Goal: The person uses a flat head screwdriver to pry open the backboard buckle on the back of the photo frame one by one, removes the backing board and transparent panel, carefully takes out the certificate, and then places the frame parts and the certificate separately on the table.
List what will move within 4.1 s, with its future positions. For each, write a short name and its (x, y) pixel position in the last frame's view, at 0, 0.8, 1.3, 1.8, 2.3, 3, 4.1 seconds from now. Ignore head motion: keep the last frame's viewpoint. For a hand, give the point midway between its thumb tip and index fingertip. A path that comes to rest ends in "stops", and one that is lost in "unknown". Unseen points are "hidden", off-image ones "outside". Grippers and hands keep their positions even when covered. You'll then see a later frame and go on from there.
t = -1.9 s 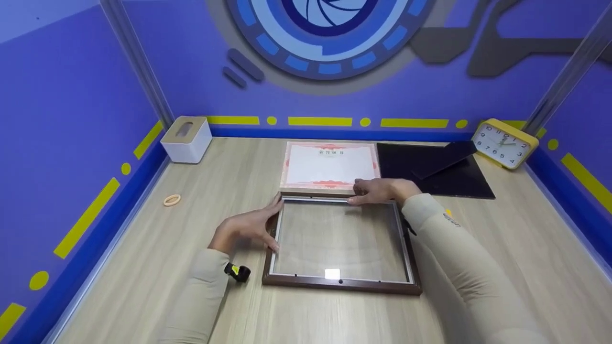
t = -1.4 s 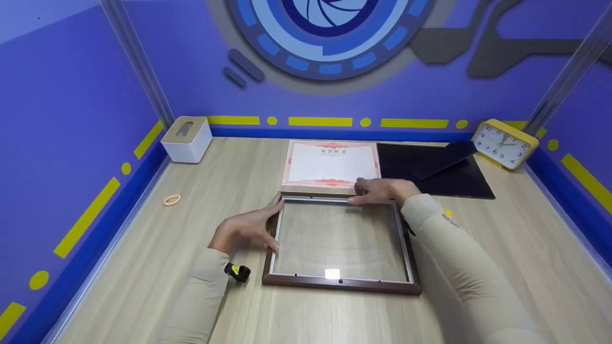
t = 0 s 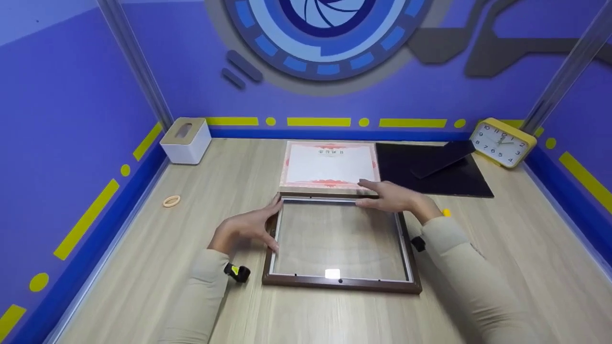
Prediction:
left hand: (286, 226) (286, 225) (285, 211) (282, 207) (285, 210) (286, 206) (289, 213)
right hand: (360, 195) (394, 216) (396, 215) (396, 215) (396, 215) (391, 218) (388, 215)

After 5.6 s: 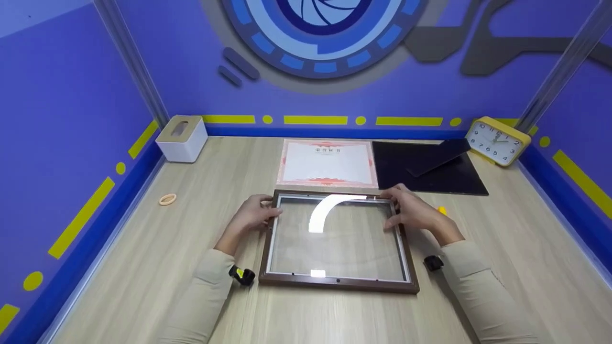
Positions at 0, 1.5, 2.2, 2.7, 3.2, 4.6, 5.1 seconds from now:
transparent plastic panel: (337, 235) (337, 230) (335, 226) (335, 221) (335, 220) (304, 183) (247, 173)
left hand: (283, 209) (286, 206) (286, 214) (285, 212) (284, 211) (259, 191) (228, 183)
right hand: (384, 215) (388, 204) (389, 199) (392, 217) (392, 217) (394, 227) (393, 227)

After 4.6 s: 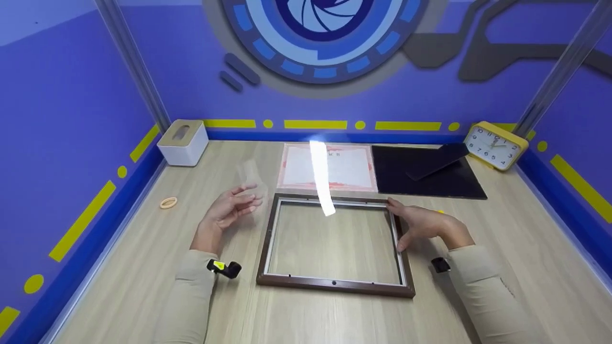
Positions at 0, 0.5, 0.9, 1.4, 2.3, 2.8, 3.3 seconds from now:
transparent plastic panel: (304, 186) (248, 176) (221, 184) (221, 190) stops
left hand: (260, 195) (229, 187) (216, 195) (225, 203) (239, 203) (250, 206) (254, 206)

